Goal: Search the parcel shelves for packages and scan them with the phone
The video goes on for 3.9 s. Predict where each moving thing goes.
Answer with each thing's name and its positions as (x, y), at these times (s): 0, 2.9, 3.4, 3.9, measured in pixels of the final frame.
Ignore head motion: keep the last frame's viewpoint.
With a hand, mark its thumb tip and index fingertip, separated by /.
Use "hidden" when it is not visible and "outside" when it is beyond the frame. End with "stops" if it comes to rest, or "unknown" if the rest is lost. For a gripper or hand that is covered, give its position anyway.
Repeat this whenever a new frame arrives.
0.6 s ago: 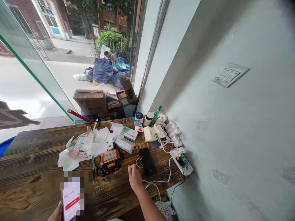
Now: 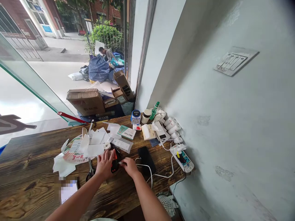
smartphone with lit screen: (69, 192) (68, 201) outside hidden
white charging cable: (150, 174) (144, 181) hidden hidden
right hand: (120, 164)/(121, 163) (81, 205)/(91, 187) outside unknown

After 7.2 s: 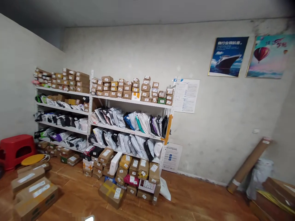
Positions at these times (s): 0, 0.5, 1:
smartphone with lit screen: (90, 219) (87, 184) (88, 173)
right hand: (103, 196)/(99, 203) (90, 177)/(94, 171) (91, 171)/(91, 167)

